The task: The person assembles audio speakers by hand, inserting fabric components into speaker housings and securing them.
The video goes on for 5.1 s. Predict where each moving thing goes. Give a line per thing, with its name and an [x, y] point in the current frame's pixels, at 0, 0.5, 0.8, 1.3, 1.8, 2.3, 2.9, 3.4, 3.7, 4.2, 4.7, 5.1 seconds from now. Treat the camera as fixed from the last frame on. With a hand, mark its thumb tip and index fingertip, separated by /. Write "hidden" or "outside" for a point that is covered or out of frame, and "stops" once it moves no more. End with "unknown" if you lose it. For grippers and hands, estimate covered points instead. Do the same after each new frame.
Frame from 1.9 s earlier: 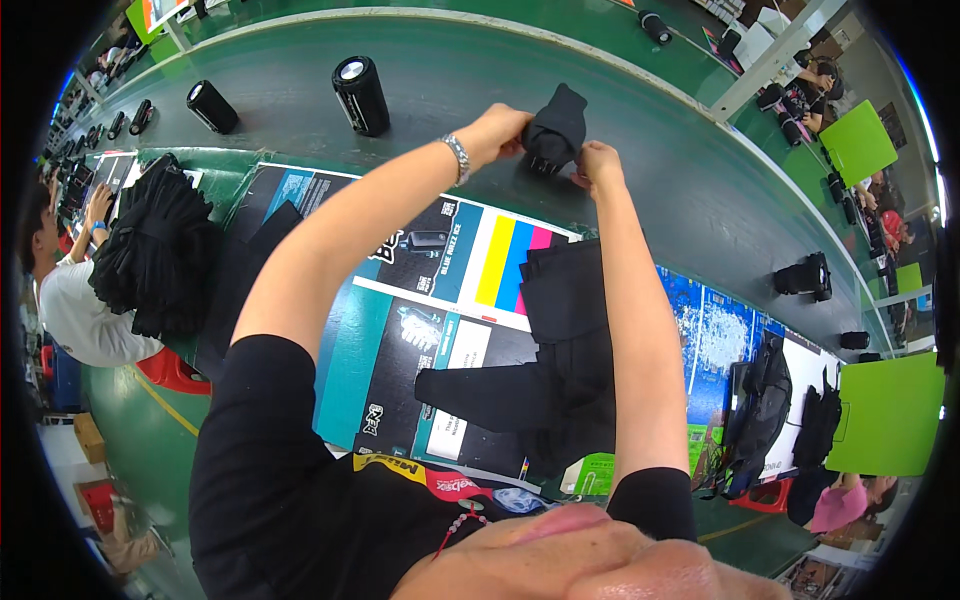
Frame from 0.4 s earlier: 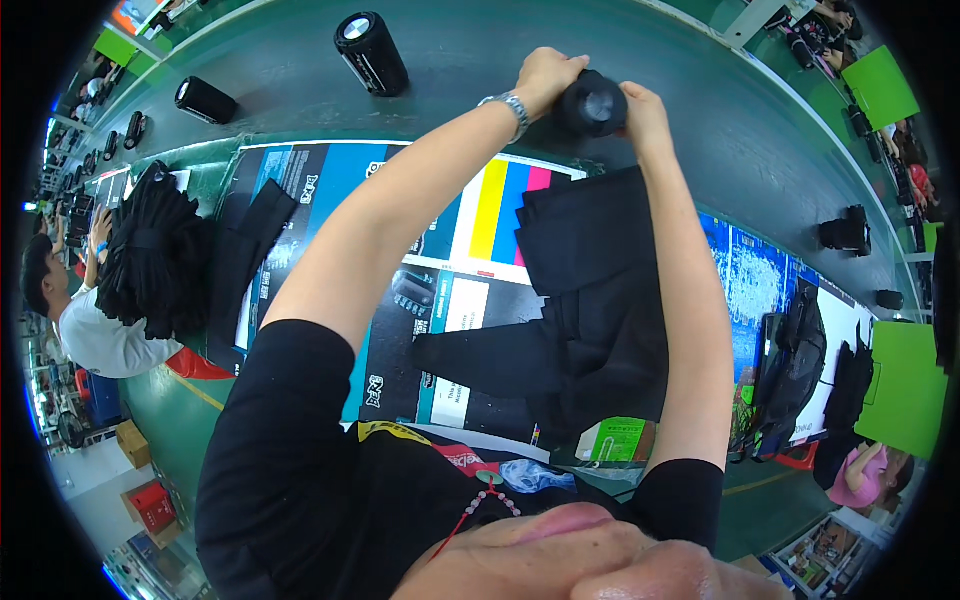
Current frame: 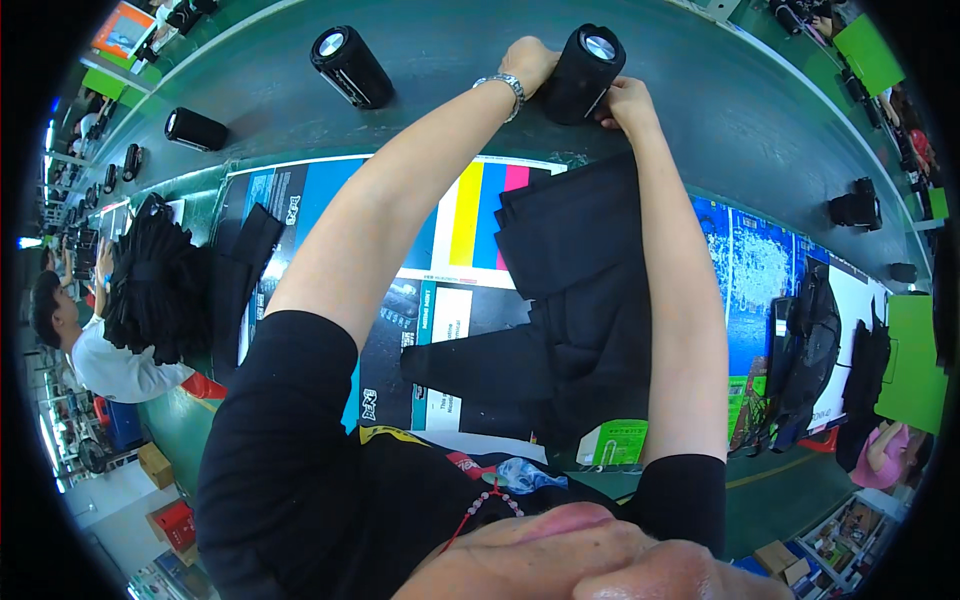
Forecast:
black cylindrical speaker: [582, 75] [580, 67] [569, 50] [585, 51] [544, 68] [573, 34] [620, 80] [640, 83] [643, 90] [654, 87] [676, 103] [696, 93]
black fabric sleeve: [579, 81] [581, 75] [571, 55] [583, 67] [544, 83] [590, 50] [629, 39] [652, 50] [679, 56] [664, 54] [674, 114] [692, 100]
left hand: [551, 46]/[532, 54] outside/[609, 12] outside outside/[584, 12] [492, 19]/[531, 24] outside [586, 22]/[601, 42] [655, 23]/[637, 7] [689, 49]/[673, 35] outside/[672, 20] [638, 43]/[667, 65] [653, 63]/[659, 85]
right hand: [595, 76]/[586, 82] [601, 59]/[598, 67] [557, 73]/[544, 65] [533, 90]/[553, 63] [570, 22]/[542, 25] [664, 55]/[591, 57] [644, 8]/[649, 18] [628, 62]/[634, 53] [634, 65]/[634, 54] [740, 66]/[660, 48] [689, 73]/[672, 63] [665, 81]/[702, 79]

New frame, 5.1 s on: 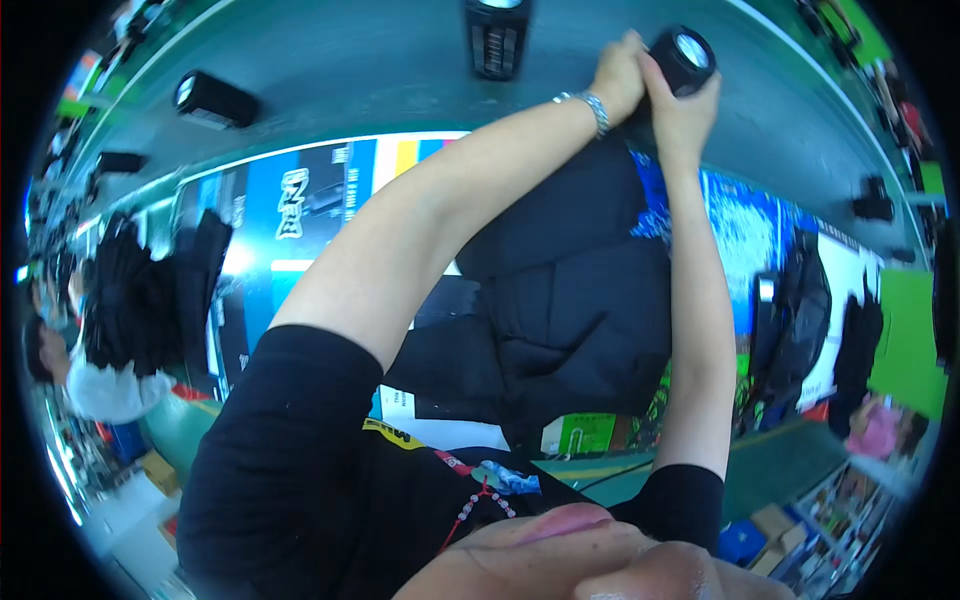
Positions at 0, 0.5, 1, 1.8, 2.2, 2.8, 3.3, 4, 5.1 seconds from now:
black cylindrical speaker: [678, 63] [700, 78] [735, 106] stops
black cylindrical speaker: [497, 36] [497, 36] [497, 36] [497, 36] [497, 36] [497, 36] [497, 36] [497, 36] [627, 45]
black fabric sleeve: [674, 70] [697, 82] [735, 107] stops
black fabric sleeve: [198, 277] [198, 277] [198, 277] [423, 139] [481, 78] [613, 190] [674, 72] [621, 39] [626, 61]
black fabric sleeve: hidden hidden hidden [422, 200] [625, 226] [701, 227] [695, 170] [675, 135] [645, 173]
left hand: [630, 31]/[639, 55] [538, 194]/[531, 136] [435, 198]/[425, 156] [356, 71]/[417, 62] outside [613, 84]/[629, 115] [641, 35]/[636, 26] [593, 21]/[590, 35] outside
right hand: [640, 49]/[685, 48] [666, 65]/[685, 66] [559, 218]/[560, 158] [432, 161]/[438, 116] [690, 100]/[660, 119] [705, 176]/[663, 158] [718, 70]/[711, 66] [651, 41]/[647, 44] [662, 62]/[640, 75]

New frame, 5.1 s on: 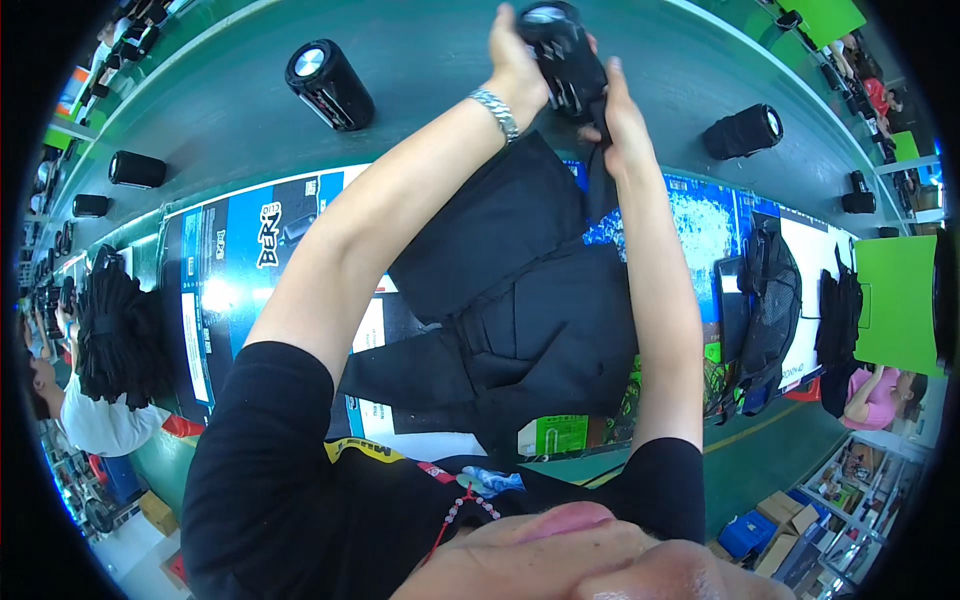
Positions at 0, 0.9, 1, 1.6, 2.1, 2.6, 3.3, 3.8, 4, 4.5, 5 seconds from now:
black cylindrical speaker: [562, 60] [626, 87] [617, 88] [632, 81] [651, 100] [731, 145] stops
black fabric sleeve: [570, 75] [633, 66] [632, 67] [643, 56] [646, 107] [731, 146] stops
black fabric sleeve: [598, 180] [646, 193] [644, 190] [708, 158] [724, 162] [740, 168] [548, 104] [543, 151] [542, 165] [536, 55] [450, 63]
left hand: [520, 6]/[566, 14] [643, 37]/[624, 35] [660, 41]/[643, 39] outside [642, 48]/[660, 75] [634, 49]/[628, 62] [544, 103]/[541, 75] [484, 90]/[520, 101] [501, 124]/[522, 129] [493, 24]/[500, 28] [417, 38]/[429, 47]
right hand: [605, 72]/[586, 86] [600, 76]/[659, 68] [607, 69]/[659, 66] [705, 81]/[697, 73] [684, 86]/[669, 79] [798, 137]/[760, 128] [562, 121]/[565, 86] [572, 150]/[591, 145] [600, 149]/[608, 143] [577, 32]/[580, 21] [480, 32]/[490, 44]

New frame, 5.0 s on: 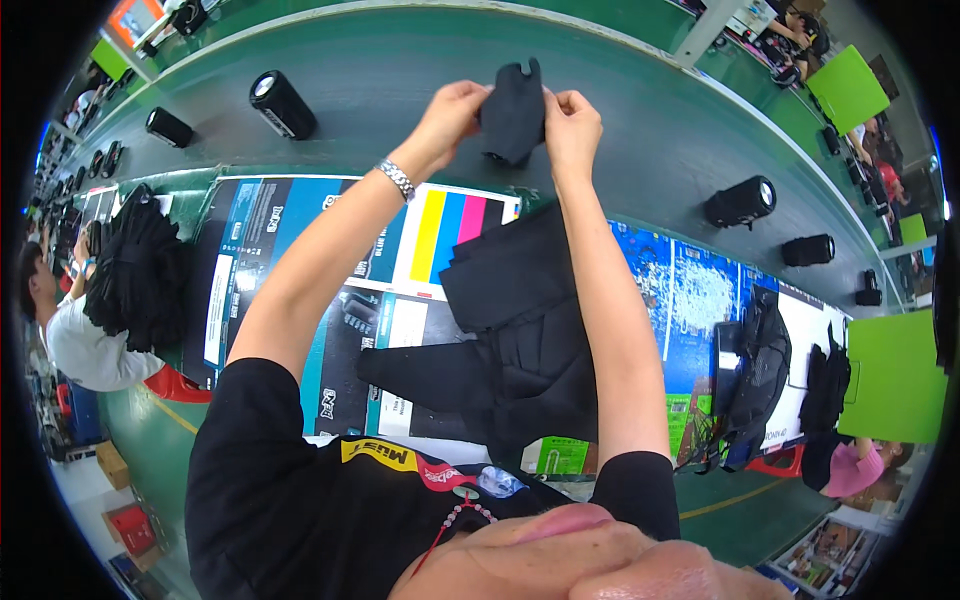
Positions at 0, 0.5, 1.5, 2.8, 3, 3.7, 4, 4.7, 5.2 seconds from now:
black cylindrical speaker: [510, 127] [536, 136] [557, 133] [575, 131] [587, 142] [607, 149] [582, 144] [437, 296] [437, 296]
black fabric sleeve: [513, 112] [532, 117] [547, 143] [601, 108] [621, 120] [608, 161] [577, 149] [429, 300] [429, 300]
left hand: [492, 84]/[498, 95] [551, 77]/[555, 94] [516, 53]/[579, 94] [570, 82]/[573, 74] [570, 91]/[577, 85] [571, 86]/[605, 114] [568, 98]/[578, 114] [142, 230]/[118, 213] [153, 210]/[152, 205]
right hand: [544, 91]/[548, 103] [567, 108]/[569, 130] [608, 128]/[586, 139] [557, 123]/[594, 108] [567, 121]/[592, 104] [628, 103]/[602, 108] [620, 121]/[605, 116] [724, 168]/[709, 168] [741, 205]/[727, 203]

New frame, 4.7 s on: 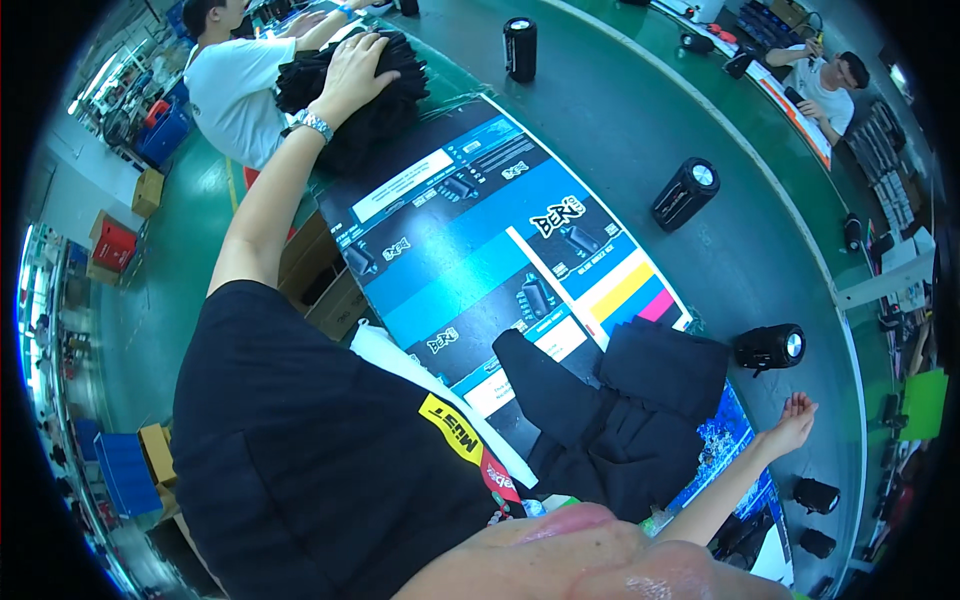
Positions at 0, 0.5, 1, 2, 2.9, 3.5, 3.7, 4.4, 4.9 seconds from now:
large tied bundle of black sleeves: [353, 87] [353, 74] [420, 81] [424, 109] [379, 120] [382, 85] stops
smaller bundle of black sleeves: [360, 142] [360, 142] [351, 125] [346, 185] [393, 236] [412, 169] [424, 168] [451, 199] [464, 196]
stack of black fabric sleeves: hidden hidden hidden hidden hidden hidden hidden [505, 254] [527, 246]
left hand: [395, 69]/[387, 35] [420, 65]/[422, 61] [485, 150]/[495, 87] [347, 237]/[336, 186] [388, 286]/[397, 271] [426, 216]/[417, 174] [412, 216]/[403, 174] [442, 196]/[425, 123] [521, 239]/[530, 195]
right hand: [815, 402]/[804, 395] [809, 436]/[801, 428] [572, 204]/[594, 172] [478, 120]/[483, 95] [436, 124]/[441, 91] [468, 140]/[487, 149] [494, 134]/[509, 152] [539, 174]/[553, 190] [543, 259]/[572, 270]

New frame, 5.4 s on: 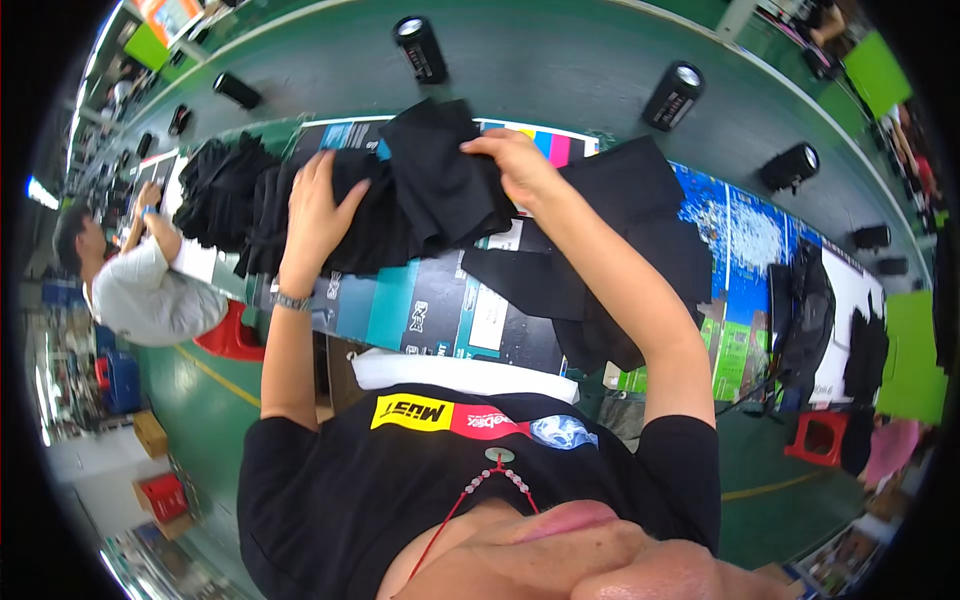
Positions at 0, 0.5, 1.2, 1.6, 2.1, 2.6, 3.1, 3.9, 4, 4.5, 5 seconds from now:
black cylindrical speaker: [672, 96] [672, 96] [672, 96] [672, 96] [672, 96] [672, 96] [672, 96] [687, 142] [700, 150] [697, 138] [692, 118]
stack of black fabric sleeves: [446, 174] [551, 124] [621, 193] stops
black fabric sleeve: hidden hidden [634, 75] [704, 127] [709, 153] [751, 167] [737, 105] [716, 113] [726, 124] [702, 136] [730, 114]
black fabric sleeve: hidden hidden [712, 181] [719, 184] [735, 202] [788, 178] [740, 160] [735, 181] [740, 191] [719, 197] [706, 175]
left hand: [361, 182]/[335, 150] [407, 171]/[392, 133] [635, 60]/[633, 54] [714, 107]/[720, 107] [729, 129]/[730, 136] [741, 137]/[742, 146] [721, 82]/[720, 86] [725, 86]/[727, 97] [717, 92]/[723, 103] [702, 92]/[685, 85] [683, 56]/[688, 74]
right hand: [459, 145]/[458, 143] [563, 92]/[553, 91] [720, 129]/[718, 114] [726, 128]/[725, 121] [733, 144]/[735, 140] [783, 148]/[781, 145] [756, 107]/[756, 108] [727, 122]/[723, 123] [732, 129]/[725, 129] [727, 149]/[724, 140] [753, 113]/[738, 121]

